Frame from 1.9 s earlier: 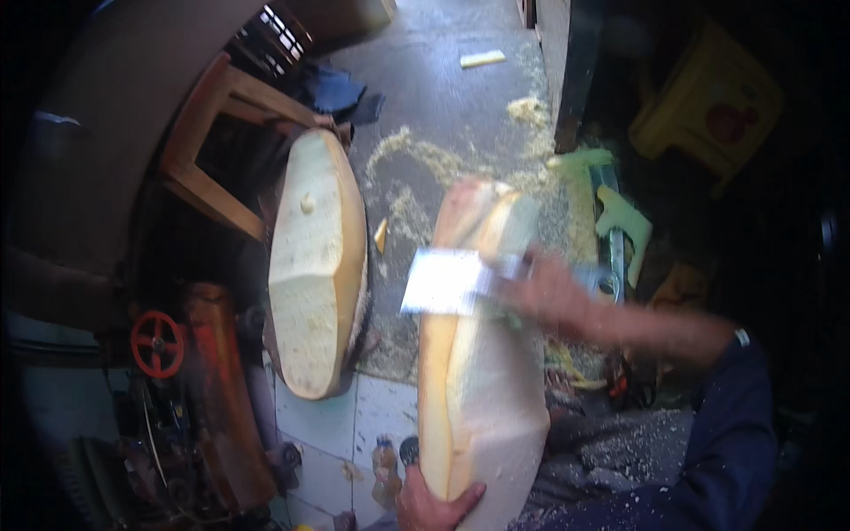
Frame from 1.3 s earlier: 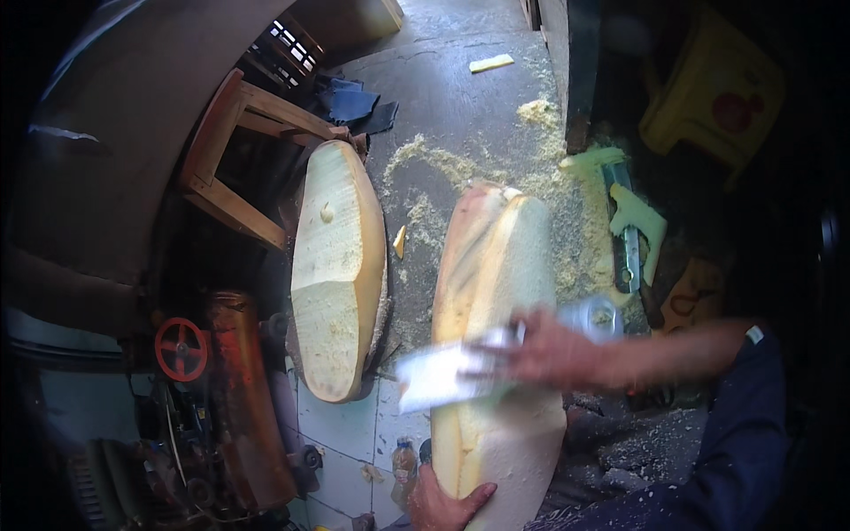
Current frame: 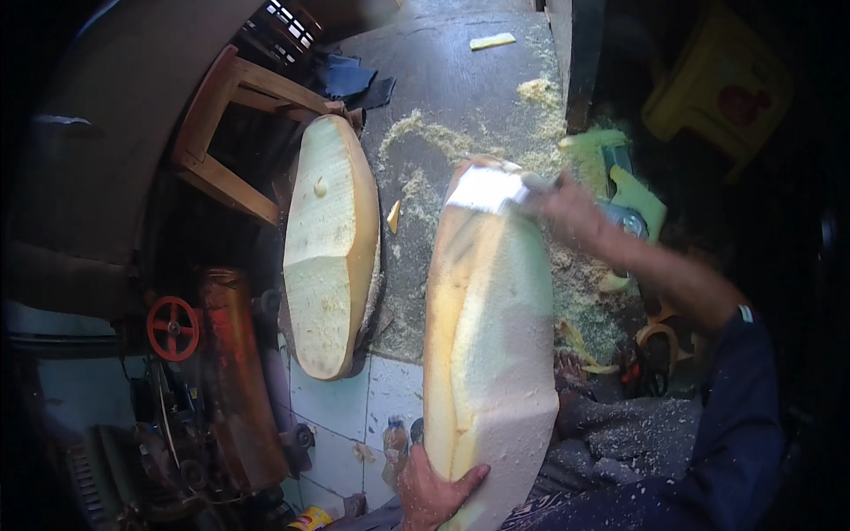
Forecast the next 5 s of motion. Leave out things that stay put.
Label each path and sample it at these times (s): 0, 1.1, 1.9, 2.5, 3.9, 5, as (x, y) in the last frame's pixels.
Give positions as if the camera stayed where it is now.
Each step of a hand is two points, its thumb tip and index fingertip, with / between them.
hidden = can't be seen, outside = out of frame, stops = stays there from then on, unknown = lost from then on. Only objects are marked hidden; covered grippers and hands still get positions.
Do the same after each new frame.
pale yellow foam motorcycle seat with reddish nose: (489, 352) (482, 331) (479, 322) (475, 333) (487, 235) (467, 251)
long flat metal rasp: (534, 199) (580, 185) (580, 230) (580, 230) hidden (572, 230)
left hand: (489, 465)/(424, 436) (463, 463)/(407, 432) (442, 436)/(407, 405) (420, 424)/(422, 416) (364, 293)/(424, 254) (391, 295)/(387, 287)
right hand: (521, 232)/(506, 214) (556, 195)/(560, 172) (455, 397)/(426, 368) (513, 267)/(504, 243) (589, 172)/(535, 171) (601, 250)/(609, 226)

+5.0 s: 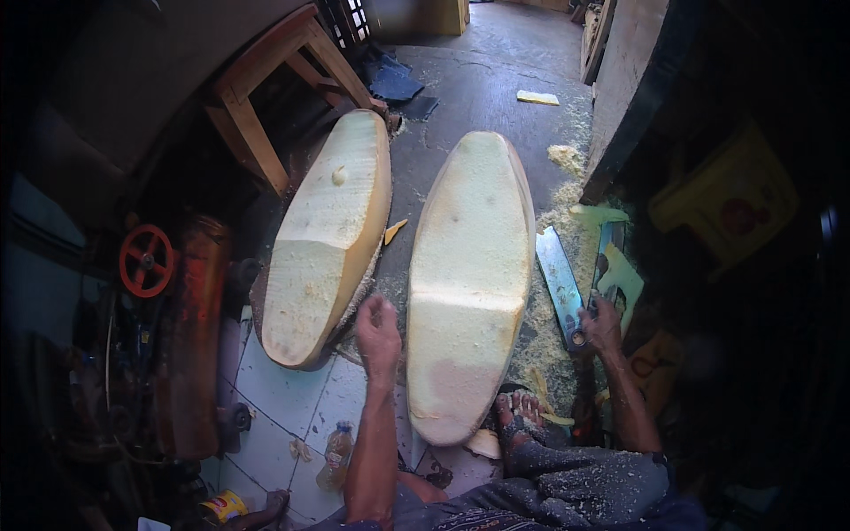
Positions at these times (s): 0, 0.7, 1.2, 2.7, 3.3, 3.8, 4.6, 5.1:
pale yellow foam motorcycle seat with reddish nose: (469, 279) (471, 284) (461, 367) (473, 368) (478, 361) (478, 356) (478, 372) (422, 347)
long flat metal rasp: (560, 288) (593, 303) (432, 332) (455, 339) (439, 391) (432, 409) (557, 220) (527, 211)
left hand: (387, 300)/(382, 291) (423, 339)/(394, 316) (430, 477)/(367, 435) (440, 518)/(382, 474) (445, 522)/(385, 474) (442, 518)/(384, 480) (438, 518)/(377, 476) (324, 465)/(298, 397)
right hand: (580, 313)/(593, 294) (580, 318)/(596, 292) (503, 315)/(461, 316) (494, 345)/(464, 335) (500, 330)/(471, 316) (496, 339)/(469, 317) (534, 265)/(525, 236) (546, 245)/(532, 215)

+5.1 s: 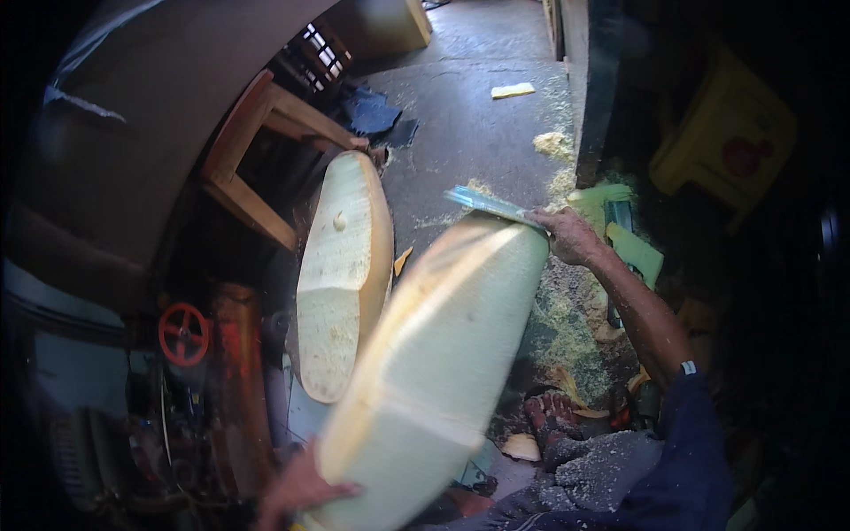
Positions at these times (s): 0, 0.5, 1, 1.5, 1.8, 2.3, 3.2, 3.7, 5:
pale yellow foam motorcycle seat with reddish nose: (432, 372) (392, 286) (392, 303) (394, 302) (398, 303) (398, 304) (392, 305) (378, 297) (378, 304)
long flat metal rasp: (518, 215) (525, 284) (459, 278) (471, 291) (411, 252) (416, 263) (423, 265) (471, 284) (448, 270)
left hand: (361, 486)/(335, 430) (351, 256)/(321, 250) (379, 282)/(352, 264) (377, 291)/(353, 271) (376, 291)/(352, 270) (375, 290)/(353, 268) (382, 291)/(356, 270) (390, 285)/(362, 267) (390, 285)/(365, 268)
right hand: (548, 242)/(527, 216) (554, 315)/(541, 295) (496, 305)/(482, 289) (497, 311)/(485, 301) (447, 284)/(438, 276) (452, 294)/(443, 285) (460, 289)/(450, 281) (498, 295)/(489, 290) (480, 285)/(476, 281)

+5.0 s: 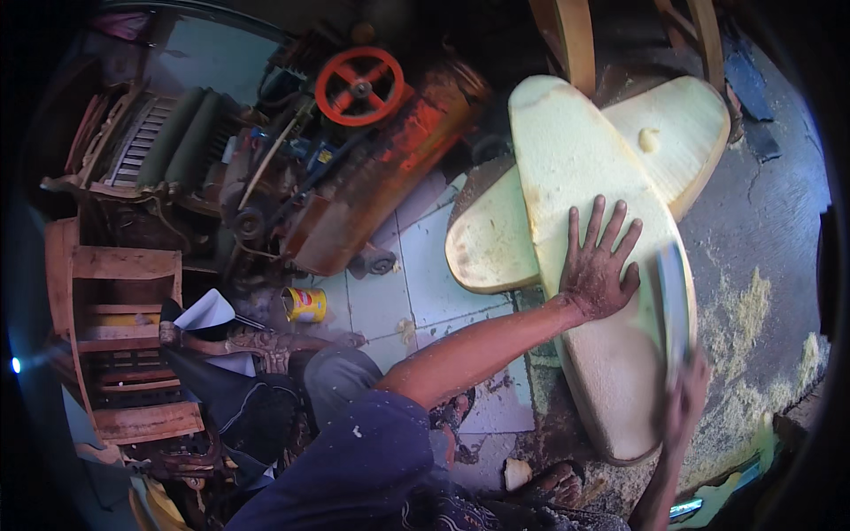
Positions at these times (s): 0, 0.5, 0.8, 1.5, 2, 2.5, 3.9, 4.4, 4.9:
pale yellow foam motorcycle seat with reddish nose: (604, 265) (610, 274) (616, 288) (610, 286) (615, 290) (613, 292) stops
long flat metal rasp: (677, 325) (649, 379) (674, 262) (661, 359) (672, 296) (681, 260) (670, 292) (658, 350) (646, 397)
left hand: (633, 268)/(633, 220) (614, 263)/(622, 218) (615, 257)/(623, 212) (607, 256)/(617, 213) (610, 252)/(620, 208) (611, 249)/(619, 205) (602, 248)/(612, 203) stops
right hand: (674, 382)/(675, 363) (643, 412)/(652, 387) (668, 333)/(668, 312) (655, 392)/(657, 370) (661, 364)/(662, 342) (670, 320)/(668, 303) (660, 341)/(659, 325) (653, 383)/(655, 362) (644, 417)/(645, 401)

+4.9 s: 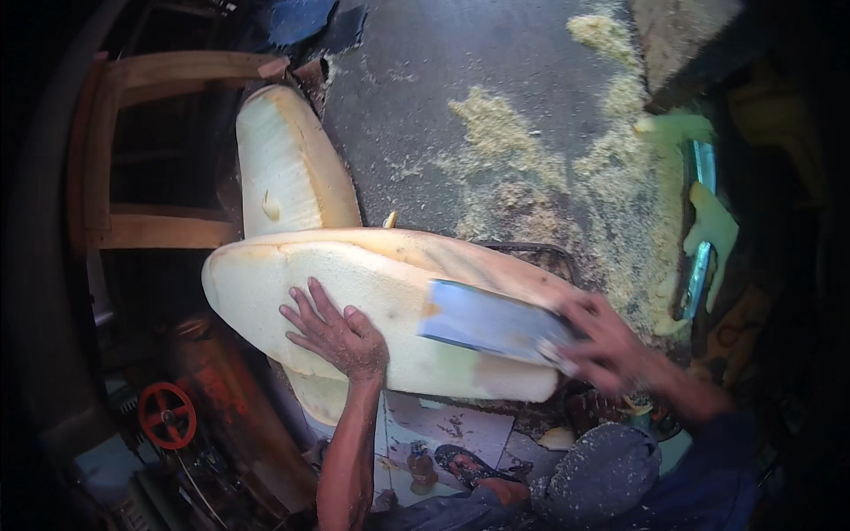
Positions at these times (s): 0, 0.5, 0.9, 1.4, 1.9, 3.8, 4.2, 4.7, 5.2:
pale yellow foam motorcycle seat with reddish nose: (393, 315) (386, 316) (388, 316) (390, 311) (396, 309) (398, 307) (400, 337) (399, 301) (458, 362)
long flat metal rasp: (511, 329) (506, 322) (495, 318) (494, 328) (455, 284) (666, 345) (674, 261) (615, 309) (633, 155)
left hand: (350, 308)/(312, 281) (352, 309)/(315, 283) (350, 306)/(311, 281) (348, 303)/(310, 279) (348, 300)/(309, 276) (370, 262)/(337, 248) (475, 385)/(468, 363) (305, 338)/(322, 323) (468, 391)/(486, 372)
right hand: (533, 339)/(515, 332) (522, 331)/(499, 318) (518, 336)/(497, 326) (523, 334)/(499, 327) (492, 314)/(473, 300) (656, 373)/(649, 348) (666, 360)/(692, 302) (605, 378)/(621, 333) (621, 242)/(631, 187)

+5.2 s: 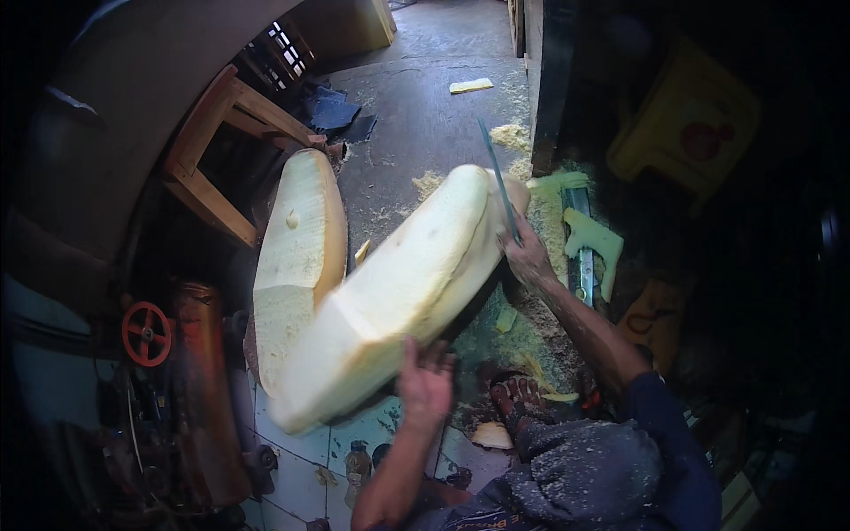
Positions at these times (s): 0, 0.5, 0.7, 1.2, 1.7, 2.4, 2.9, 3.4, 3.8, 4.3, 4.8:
pale yellow foam motorcycle seat with reddish nose: (396, 299) (436, 312) (437, 312) (434, 291) (435, 286) (436, 278) (435, 276) (431, 276) stops
long flat metal rasp: (502, 186) (465, 181) (468, 183) (455, 188) (465, 239) (446, 187) (454, 206) (464, 261) (462, 253) (470, 273) (451, 225)
left hand: (402, 338)/(418, 336) (442, 315)/(412, 287) (448, 314)/(415, 290) (434, 289)/(414, 255) unknown
right hand: (502, 237)/(508, 208) (468, 213)/(472, 195) (460, 209)/(464, 193) (453, 217)/(450, 203) (463, 270)/(461, 248) (446, 223)/(446, 207) (453, 242)/(452, 220) (457, 267)/(453, 246) (454, 264)/(453, 247) (457, 278)/(456, 261) (446, 252)/(444, 232)

